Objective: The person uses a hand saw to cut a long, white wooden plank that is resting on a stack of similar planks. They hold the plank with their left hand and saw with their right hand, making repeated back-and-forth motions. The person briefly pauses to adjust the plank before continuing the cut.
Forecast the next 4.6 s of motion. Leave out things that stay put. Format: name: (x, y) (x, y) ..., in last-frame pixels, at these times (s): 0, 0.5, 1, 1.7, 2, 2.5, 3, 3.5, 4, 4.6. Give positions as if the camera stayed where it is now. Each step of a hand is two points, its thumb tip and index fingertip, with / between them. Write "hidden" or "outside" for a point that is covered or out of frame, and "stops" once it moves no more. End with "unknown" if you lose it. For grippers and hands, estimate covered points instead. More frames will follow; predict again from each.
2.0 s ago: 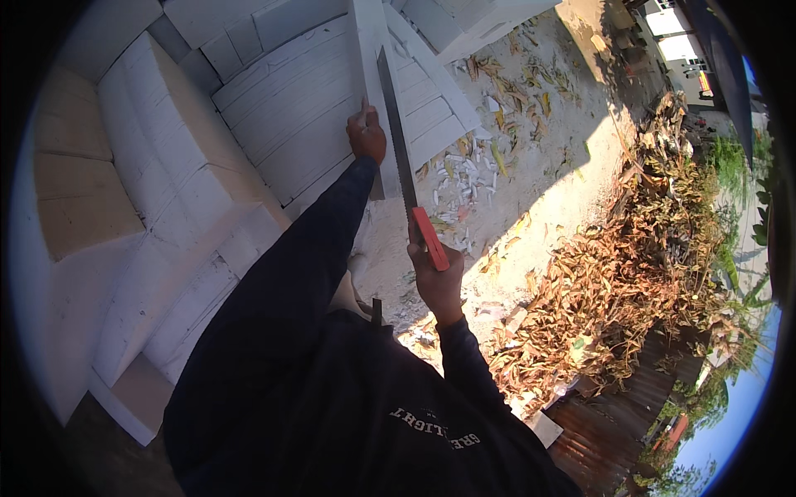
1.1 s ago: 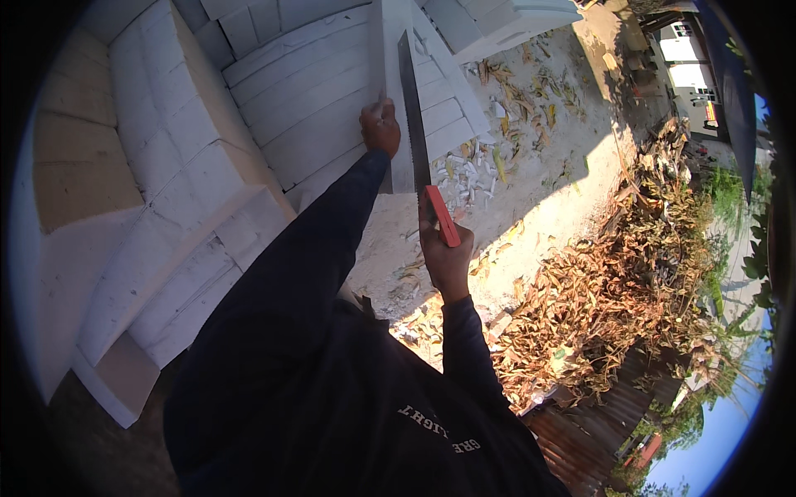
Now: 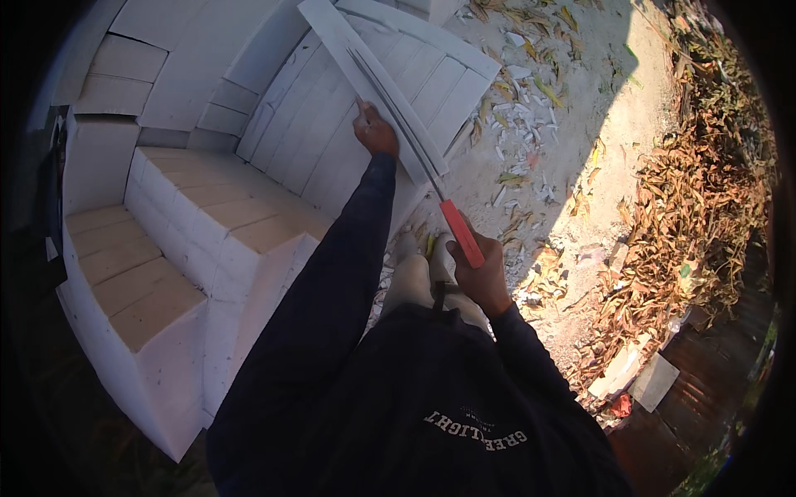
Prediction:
hand saw with red handle: (420, 162) (425, 155) (429, 156) (432, 171) (425, 160) (443, 185) (428, 162) (452, 206) (428, 161) (456, 209)
right hand: (450, 240)/(454, 229) (453, 236)/(459, 241) (466, 243)/(470, 235) (466, 249)/(468, 248) (463, 243)/(472, 246) (469, 257)/(472, 242) (467, 255)/(469, 243) (476, 274)/(484, 282) (464, 249)/(475, 256) (477, 275)/(485, 282)

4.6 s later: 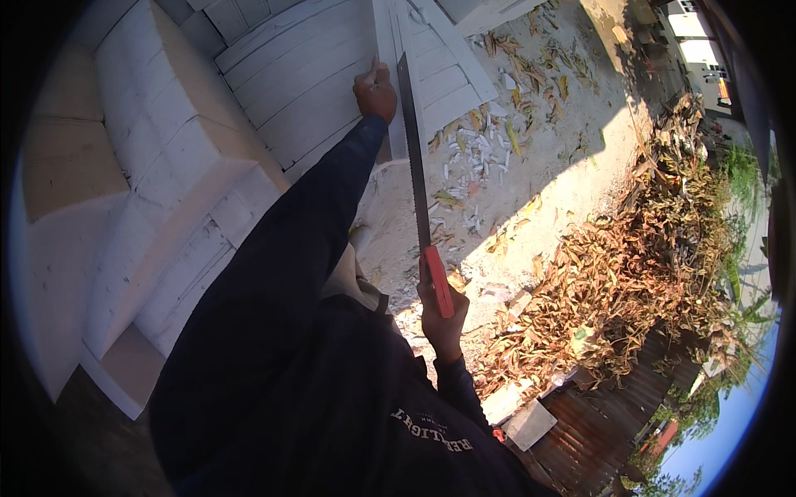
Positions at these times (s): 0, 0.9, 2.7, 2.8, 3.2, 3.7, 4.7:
hand saw with red handle: (419, 193) (411, 168) (407, 157) (409, 170) (404, 183) (409, 215) (406, 159)
long white plank: (392, 55) (388, 64) (387, 61) (389, 64) (385, 63) (378, 65) (389, 56)
left hand: (382, 62)/(378, 58) (373, 59)/(372, 58) (373, 63)/(371, 60) (372, 65)/(370, 63) (368, 62)/(366, 61) (366, 53)/(365, 55) (372, 56)/(369, 56)
right hand: (420, 263)/(424, 271) (411, 252)/(415, 248) (409, 245)/(411, 246) (409, 250)/(410, 249) (405, 274)/(417, 247) (411, 302)/(427, 268) (407, 248)/(419, 224)

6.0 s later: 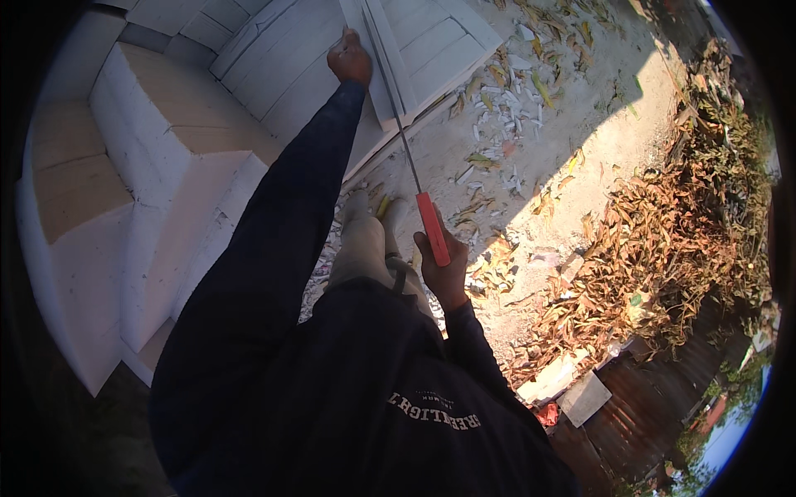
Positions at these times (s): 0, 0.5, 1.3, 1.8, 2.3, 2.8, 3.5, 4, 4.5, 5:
hand saw with red handle: (407, 144) (410, 157) (414, 177) (399, 131) (407, 128) (464, 161) (527, 193) (543, 175) (531, 178) (539, 183)
long white plank: (371, 32) (375, 28) (370, 32) (367, 27) (375, 26) (373, 26) (370, 15) (364, 14) (378, 27) (365, 17)
left hand: (351, 30)/(355, 34) (355, 29)/(356, 31) (348, 29)/(350, 28) (349, 31)/(351, 33) (356, 30)/(359, 35) (362, 32)/(350, 33) (397, 107)/(395, 72) (411, 106)/(401, 69) (438, 146)/(454, 114) (377, 64)/(368, 33)
right hand: (418, 234)/(433, 205) (418, 245)/(434, 220) (430, 266)/(443, 240) (422, 224)/(429, 192) (423, 224)/(429, 202) (462, 274)/(471, 254) (501, 277)/(501, 285) (517, 268)/(518, 272) (504, 272)/(508, 269) (512, 273)/(525, 254)

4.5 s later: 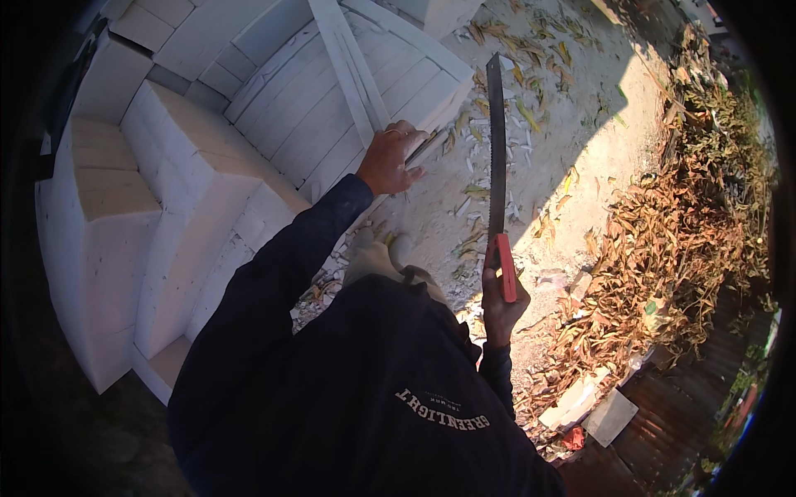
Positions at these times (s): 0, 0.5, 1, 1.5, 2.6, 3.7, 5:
hand saw with red handle: (499, 181) (507, 185) (491, 164) (417, 154) (389, 149) (379, 128) (470, 126)
left hand: (415, 167)/(425, 138) (360, 105)/(350, 78) (365, 100)/(357, 78) (364, 127)/(355, 119) (363, 126)/(359, 122) (369, 124)/(367, 126) (396, 90)/(334, 87)
right hand: (487, 272)/(492, 269) (495, 271)/(507, 254) (482, 260)/(490, 246) (441, 248)/(449, 229) (416, 235)/(419, 227) (402, 207)/(408, 177) (474, 204)/(477, 202)

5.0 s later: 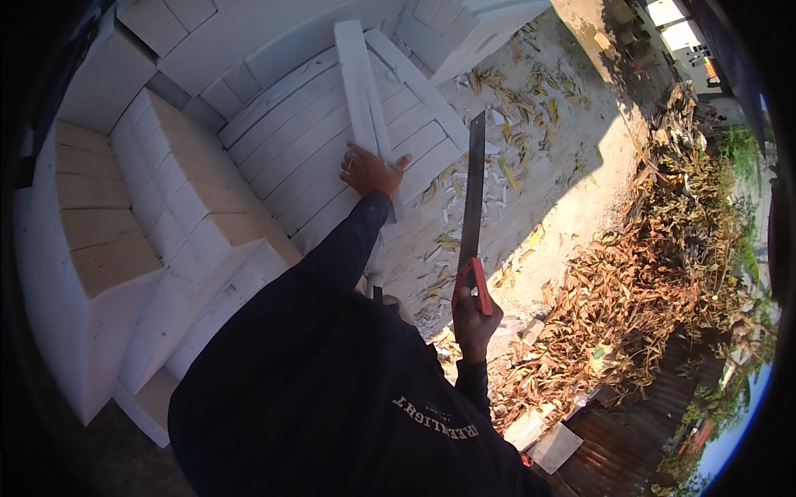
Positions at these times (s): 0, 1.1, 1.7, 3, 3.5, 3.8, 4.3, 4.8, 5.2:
hand saw with red handle: (473, 217) (537, 207) (533, 220) (513, 256) (520, 260) (524, 254) (513, 220) (484, 224) (494, 207)
long white plank: (368, 118) (386, 152) (379, 139) (362, 144) (368, 129) (367, 107) (370, 110) (360, 120) (367, 123)
left hand: (407, 159)/(346, 142) (368, 203)/(345, 163) (317, 155)/(336, 119) (342, 113)/(284, 134) (372, 107)/(335, 72) (371, 92)/(347, 52) (378, 100)/(346, 68) (366, 111)/(323, 89) (378, 103)/(334, 81)
right hand: (465, 290)/(466, 286) (533, 236)/(536, 227) (531, 250)/(532, 243) (507, 276)/(510, 271) (513, 287)/(515, 281) (519, 282)/(519, 276) (506, 268)/(511, 260) (481, 279)/(484, 272) (487, 270)/(484, 268)

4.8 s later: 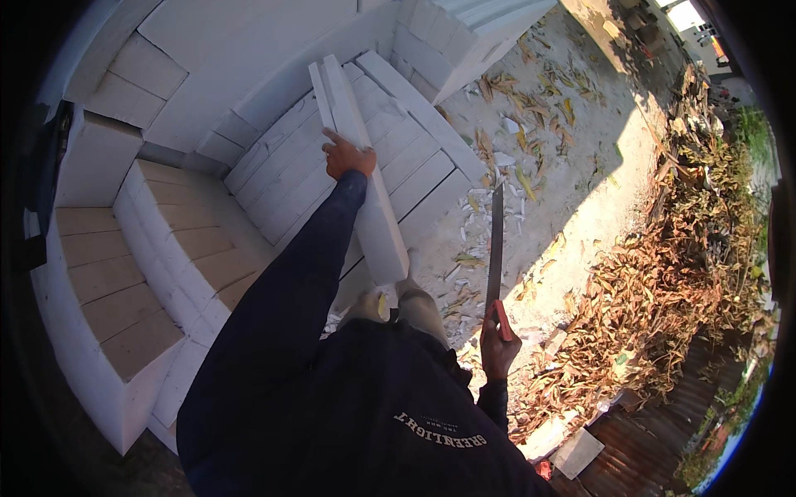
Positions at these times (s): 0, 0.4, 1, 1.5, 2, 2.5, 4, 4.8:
hand saw with red handle: (495, 265) (503, 251) (428, 254) (405, 272) (410, 281) (396, 250) (394, 253) (402, 280)
long white plank: (362, 162) (370, 164) (369, 161) (367, 168) (370, 172) (373, 170) (371, 179) (369, 181)
left hand: (367, 151)/(319, 133) (379, 141)/(330, 122) (369, 204)/(362, 195) (366, 207)/(361, 198) (371, 210)/(365, 200) (371, 209)/(368, 203) (365, 206)/(366, 205) (364, 208)/(367, 210)
right hand: (491, 322)/(494, 312) (494, 318)/(494, 313) (440, 338)/(450, 318) (423, 343)/(433, 320) (424, 353)/(434, 333) (408, 317)/(416, 296) (409, 318)/(416, 299) (417, 335)/(420, 325)

